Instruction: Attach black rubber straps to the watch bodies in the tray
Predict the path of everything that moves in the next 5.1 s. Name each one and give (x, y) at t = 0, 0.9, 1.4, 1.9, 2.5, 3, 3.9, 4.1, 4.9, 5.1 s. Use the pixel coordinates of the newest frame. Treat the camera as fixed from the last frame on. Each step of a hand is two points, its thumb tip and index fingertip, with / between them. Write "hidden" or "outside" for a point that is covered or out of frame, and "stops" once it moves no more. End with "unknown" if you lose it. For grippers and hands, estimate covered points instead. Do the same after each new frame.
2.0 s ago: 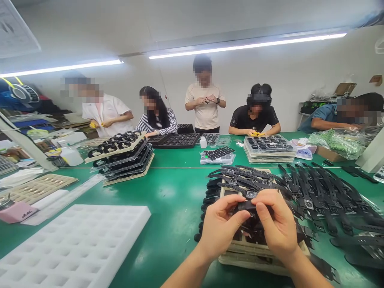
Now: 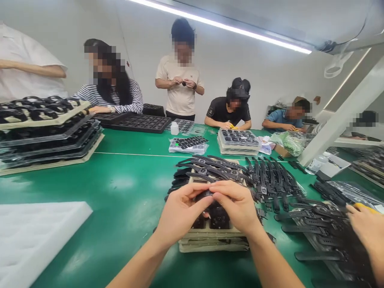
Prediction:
black watch with rubber strap: (205, 196) (226, 215) (221, 202) (221, 202) (221, 202) (221, 202) (221, 202) (221, 202) hidden hidden
black watch with rubber strap: hidden hidden hidden hidden hidden (223, 166) (183, 190) (194, 174) (192, 192) (195, 193)
left hand: (220, 196)/(216, 188) (213, 214)/(221, 210) (155, 185)/(164, 187) (177, 197)/(184, 201) (186, 191)/(191, 196) (183, 189)/(190, 175) (182, 173)/(194, 180) (189, 184)/(181, 166) (195, 192)/(197, 196) (196, 195)/(199, 186)
right hand: (218, 193)/(210, 190) (219, 207)/(217, 207) (203, 177)/(200, 176) (195, 186)/(191, 189) (233, 183)/(235, 184) (234, 157)/(235, 159) (224, 169)/(224, 174) (216, 173)/(213, 174) (199, 192)/(198, 184) (208, 188)/(207, 189)

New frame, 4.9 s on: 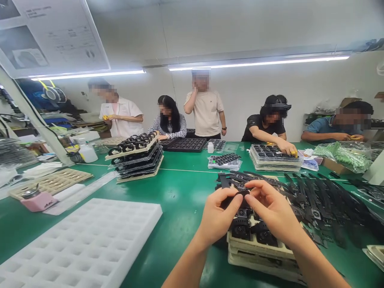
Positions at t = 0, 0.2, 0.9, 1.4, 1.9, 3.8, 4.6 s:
black watch with rubber strap: (239, 196) (242, 198) (237, 198) (237, 200) (238, 198) (251, 210) (258, 208)
left hand: (242, 196)/(243, 200) (245, 198)/(243, 192) (214, 190)/(238, 177) (216, 192)/(242, 180) (219, 192)/(243, 180) (268, 226)/(255, 201) (261, 216)/(258, 207)
right hand: (245, 196)/(243, 191) (252, 193)/(251, 195) (244, 201)/(241, 199) (244, 201)/(241, 200) (245, 201)/(242, 199) (256, 205)/(255, 208) (266, 194)/(265, 189)

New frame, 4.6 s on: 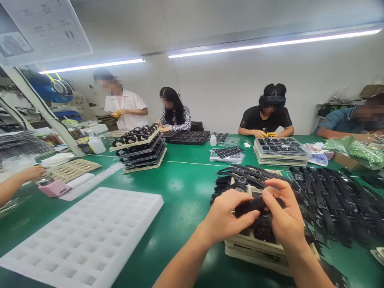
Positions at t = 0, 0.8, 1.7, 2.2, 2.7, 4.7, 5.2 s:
black watch with rubber strap: (254, 206) (246, 198) (239, 197) (244, 202) (243, 229) (257, 202) (256, 196)
left hand: (257, 214)/(255, 204) (239, 191)/(243, 185) (242, 198)/(247, 191) (248, 209)/(250, 196) (257, 227)/(257, 218) (230, 205)/(248, 211) (253, 208)/(258, 216)
right hand: (264, 191)/(264, 185) (257, 192)/(253, 177) (243, 203)/(246, 192) (247, 210)/(250, 203) (252, 214)/(246, 210) (255, 190)/(252, 200) (258, 189)/(252, 203)

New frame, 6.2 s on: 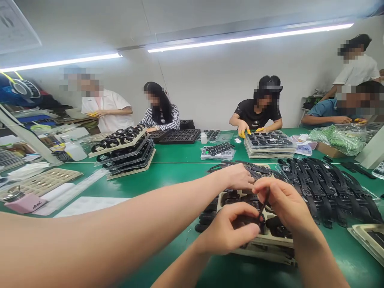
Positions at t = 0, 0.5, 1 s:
black watch with rubber strap: (252, 220) (251, 227) (256, 227)
left hand: (258, 230)/(259, 222) (259, 225)/(263, 222) (267, 235)/(267, 226)
right hand: (267, 185)/(254, 191) (266, 223)/(254, 213) (261, 221)/(259, 225)

